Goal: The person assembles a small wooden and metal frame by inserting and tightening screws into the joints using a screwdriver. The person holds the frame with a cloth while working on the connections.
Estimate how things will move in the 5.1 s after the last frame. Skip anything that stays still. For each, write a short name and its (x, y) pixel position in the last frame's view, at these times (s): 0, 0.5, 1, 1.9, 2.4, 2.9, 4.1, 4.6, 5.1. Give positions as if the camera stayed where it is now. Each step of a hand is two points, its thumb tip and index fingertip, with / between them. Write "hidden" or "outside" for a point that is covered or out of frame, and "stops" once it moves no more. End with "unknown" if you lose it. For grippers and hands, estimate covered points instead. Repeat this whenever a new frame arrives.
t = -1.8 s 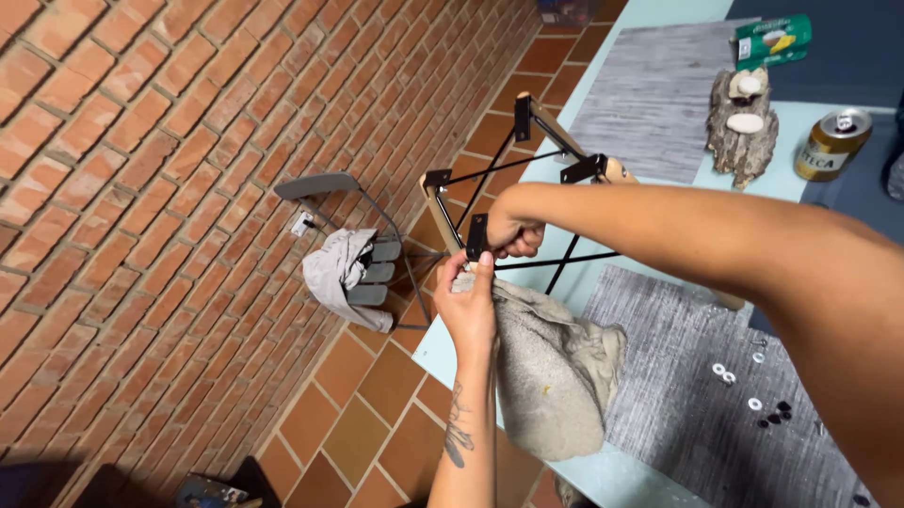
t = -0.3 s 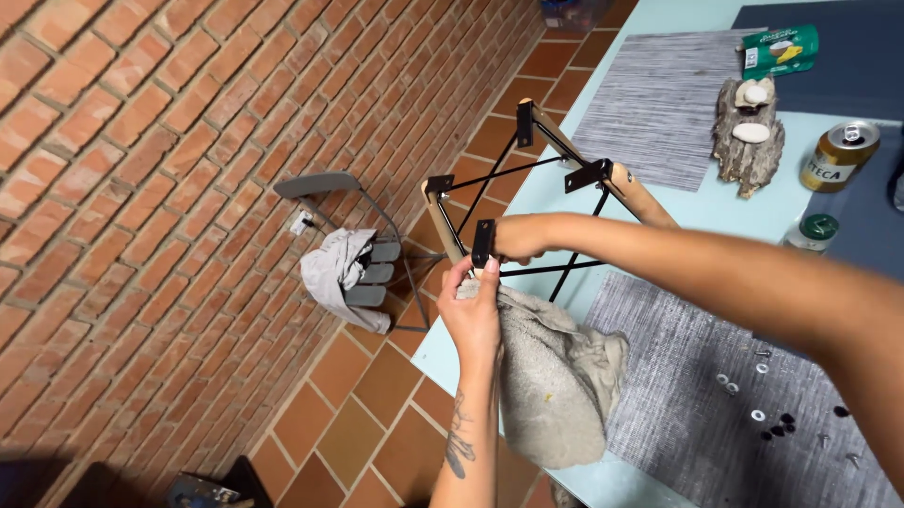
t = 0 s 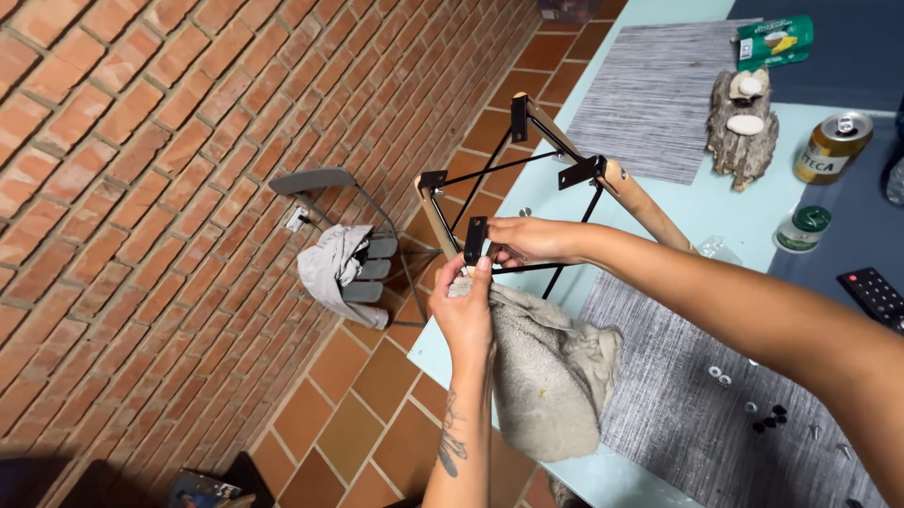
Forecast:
left hand: (488, 257)/(472, 252) (487, 256)/(471, 252) (484, 255)/(468, 252) (487, 255)/(471, 251) (489, 258)/(474, 251) (492, 259)/(478, 250) (462, 251)/(479, 256) (465, 249)/(479, 253) (470, 248)/(482, 252)
right hand: (480, 230)/(474, 246) (475, 231)/(482, 247) (476, 240)/(466, 250) (475, 240)/(484, 259) (478, 248)/(501, 261) (506, 252)/(521, 249) (486, 253)/(497, 269) (486, 240)/(488, 256) (484, 242)/(489, 262)

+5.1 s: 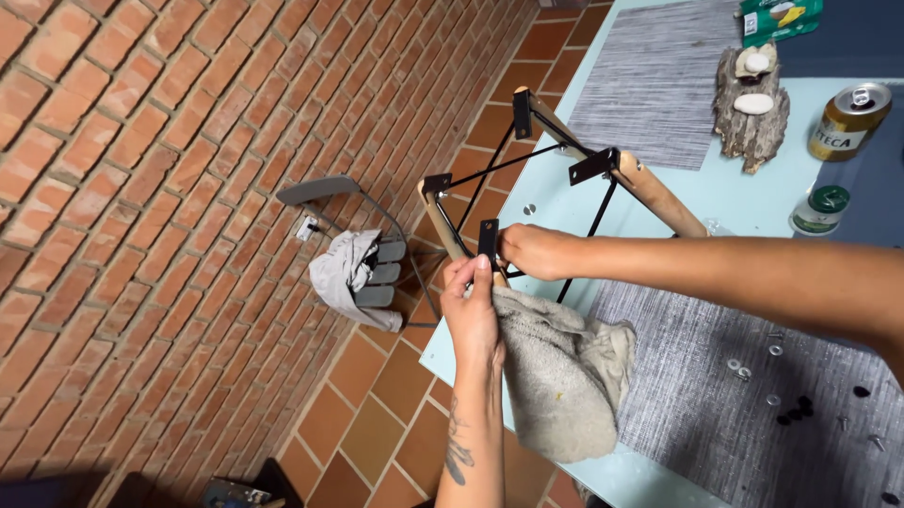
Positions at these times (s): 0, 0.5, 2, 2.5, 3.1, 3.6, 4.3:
left hand: (483, 259)/(495, 262) (485, 260)/(496, 264) (487, 262)/(491, 262) (487, 264)/(491, 264) (496, 263)/(490, 261) (508, 265)/(492, 258) (510, 261)/(487, 245)
right hand: (497, 250)/(503, 270) (513, 265)/(510, 273) (510, 259)/(522, 267) (510, 262)/(521, 270) (502, 243)/(501, 256) (504, 254)/(514, 264) (499, 250)/(511, 264)

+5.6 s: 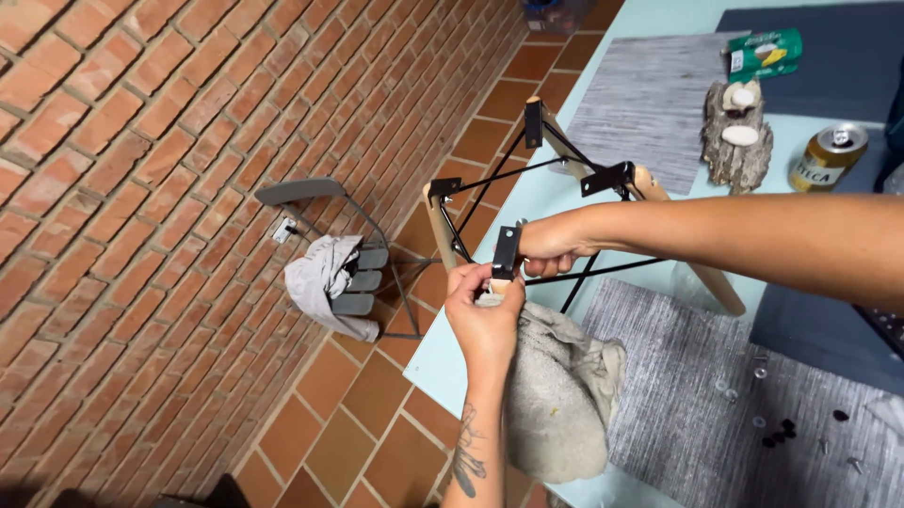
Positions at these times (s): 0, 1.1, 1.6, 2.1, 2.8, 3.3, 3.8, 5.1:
wooden-legged frame with black metal braces: (559, 223) (525, 263) (490, 295) (498, 267) (483, 254) (441, 246) (448, 242) (414, 247)
beige cloth: (562, 392) (574, 394) (569, 420) (569, 420) (569, 420) (545, 414) (537, 413) (526, 441)
left hand: (520, 285)/(506, 270) (457, 289)/(495, 261) (459, 319)/(485, 284) (502, 255)/(523, 283) (532, 267)/(537, 315) (496, 264)/(474, 297) (461, 336)/(485, 320) (437, 329)/(427, 301)
right hand: (501, 263)/(520, 269) (517, 345)/(515, 289) (488, 389)/(493, 308) (488, 385)/(507, 287) (448, 374)/(479, 324) (414, 364)/(460, 348) (425, 376)/(470, 353) (467, 366)/(495, 420)

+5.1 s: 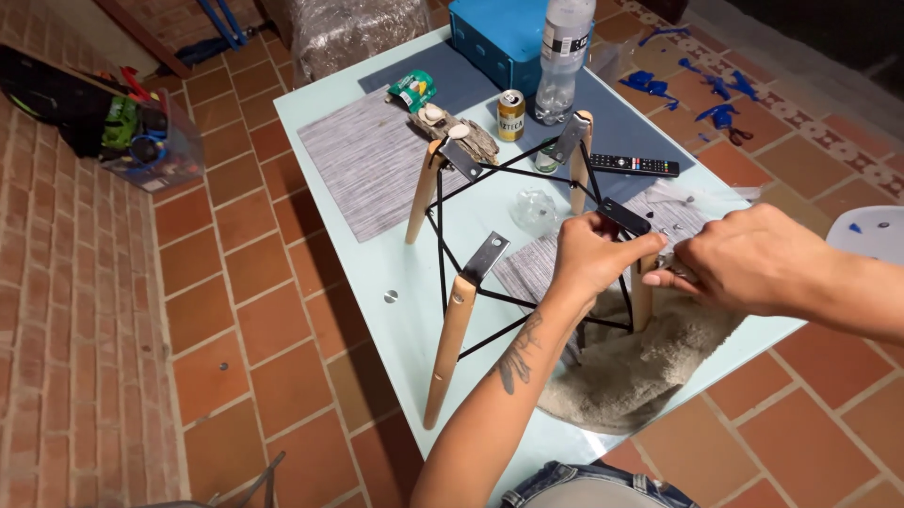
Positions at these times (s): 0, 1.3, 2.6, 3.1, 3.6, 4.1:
beige cloth: (643, 360) (639, 356) (648, 348) (630, 353) (642, 373) (666, 362)
left hand: (662, 237)/(614, 246) (657, 244)/(630, 244) (662, 247)/(639, 246) (665, 246)/(640, 241) (665, 247)/(636, 243) (660, 243)/(627, 241)
right hand: (655, 281)/(720, 274) (653, 286)/(729, 281) (703, 298)/(727, 289) (695, 312)/(710, 282) (683, 278)/(678, 319) (720, 282)/(716, 285)

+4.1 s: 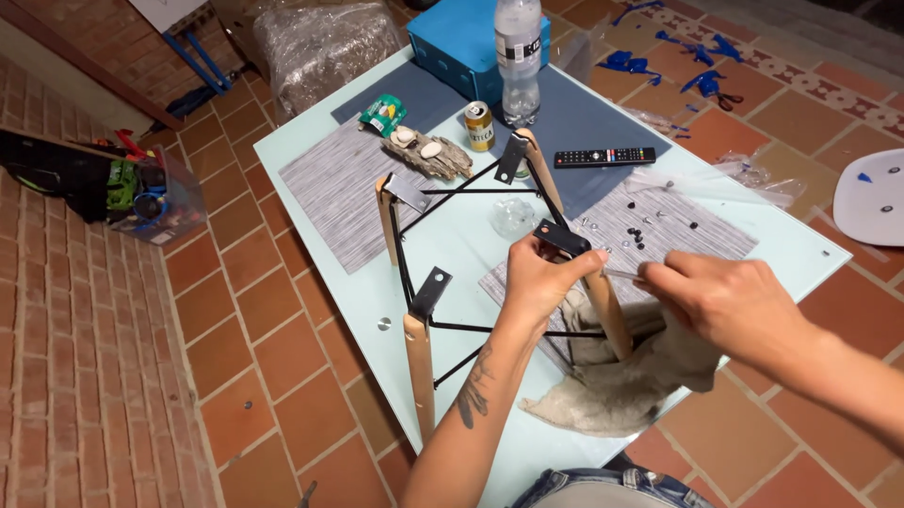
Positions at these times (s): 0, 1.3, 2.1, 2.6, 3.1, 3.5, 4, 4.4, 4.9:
beige cloth: (629, 370) (624, 379) (646, 360) (611, 380) (607, 379) (607, 380) (613, 381) (611, 369) (619, 339)
right hand: (671, 283)/(667, 286) (628, 285)/(646, 277) (712, 302)/(754, 273) (639, 303)/(631, 258) (630, 301)/(664, 287) (624, 321)/(644, 273) (654, 285)/(647, 279) (609, 304)/(653, 305) (615, 308)/(622, 293)

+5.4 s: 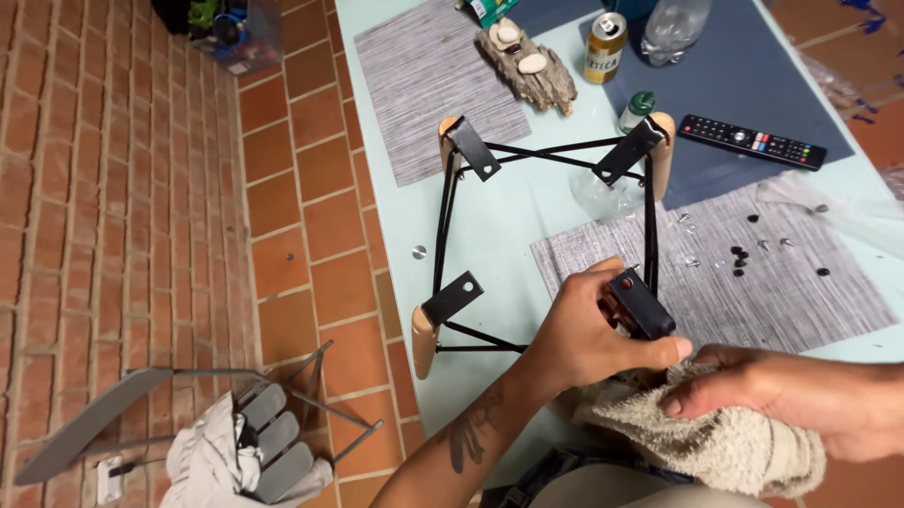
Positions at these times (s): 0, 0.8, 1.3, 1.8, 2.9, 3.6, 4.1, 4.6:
wooden-legged frame with black metal braces: (548, 247) (500, 267) (483, 299) (480, 280) (528, 308) (537, 287) stops
beige cloth: (699, 437) (582, 440) (555, 464) (569, 465) outside stops
small metal hex key: hidden hidden hidden hidden (772, 322) (650, 354) (653, 365) (661, 381)
left hand: (684, 345)/(640, 324) (637, 338)/(597, 316) (628, 334)/(602, 312) (623, 363)/(607, 334) (662, 350)/(625, 330) (656, 334)/(624, 309) (662, 343)/(632, 316) (668, 346)/(632, 326)
right hand: (631, 404)/(613, 388) (666, 376)/(684, 386) (579, 377)/(655, 383) (613, 421)/(604, 375) (797, 301)/(762, 303) (662, 367)/(671, 357) (657, 375)/(673, 375) (674, 388)/(679, 386)

